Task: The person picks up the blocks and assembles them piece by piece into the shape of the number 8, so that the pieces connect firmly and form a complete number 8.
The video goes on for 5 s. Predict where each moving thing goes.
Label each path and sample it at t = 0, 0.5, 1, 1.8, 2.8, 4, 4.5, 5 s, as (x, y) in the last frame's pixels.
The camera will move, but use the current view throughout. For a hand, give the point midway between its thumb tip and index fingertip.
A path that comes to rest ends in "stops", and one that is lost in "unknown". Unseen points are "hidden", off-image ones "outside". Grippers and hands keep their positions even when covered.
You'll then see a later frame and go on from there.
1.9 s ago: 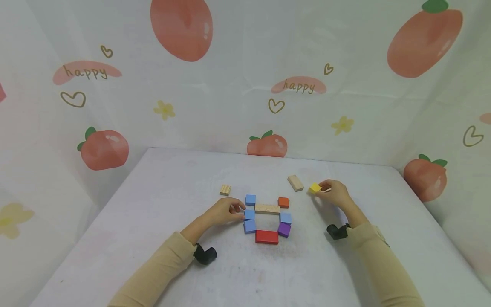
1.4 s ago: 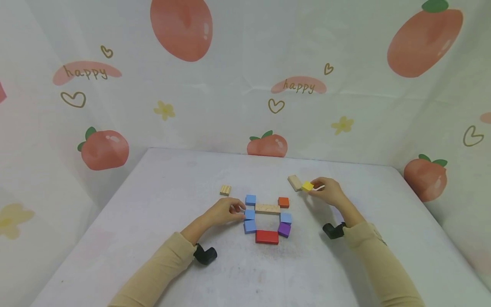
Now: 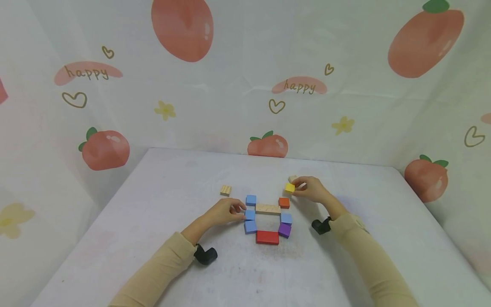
yellow cube block: (290, 188) (285, 190) (284, 192) stops
left hand: (243, 216) (243, 216) (243, 217) (243, 217) (243, 217) (234, 202) (222, 190) (220, 189)
right hand: (291, 190) (287, 191) stops

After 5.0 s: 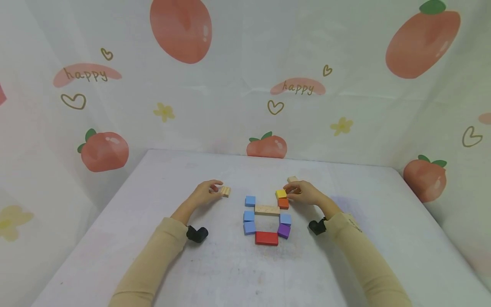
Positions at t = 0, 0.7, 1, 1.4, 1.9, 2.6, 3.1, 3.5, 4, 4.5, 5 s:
small striped wooden cube: (225, 192) (225, 191) (225, 191) (225, 191) (228, 189) (241, 188) (248, 186) (250, 188) (252, 190) stops
left hand: (219, 190) (219, 190) (219, 191) (219, 190) (223, 188) (236, 187) (243, 186) (246, 187) stops

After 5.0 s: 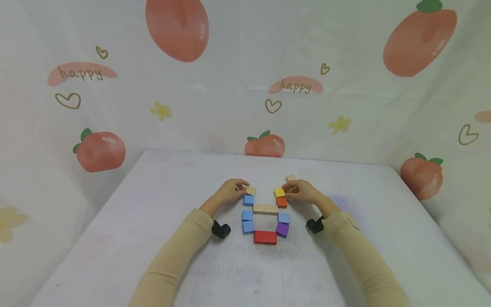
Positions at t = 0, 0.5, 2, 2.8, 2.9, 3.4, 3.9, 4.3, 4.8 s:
right hand: (282, 193) (282, 193) (290, 186) (295, 184) (295, 185) (294, 185) (294, 186) (294, 184) (288, 182)

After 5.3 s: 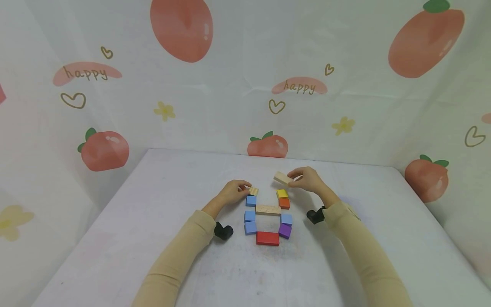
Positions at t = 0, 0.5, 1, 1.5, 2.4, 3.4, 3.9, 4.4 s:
plain wooden rectangular block: (283, 179) (277, 179) (272, 180) (270, 181) (268, 184) stops
right hand: (287, 182) (281, 182) (276, 182) (273, 184) (270, 185) stops

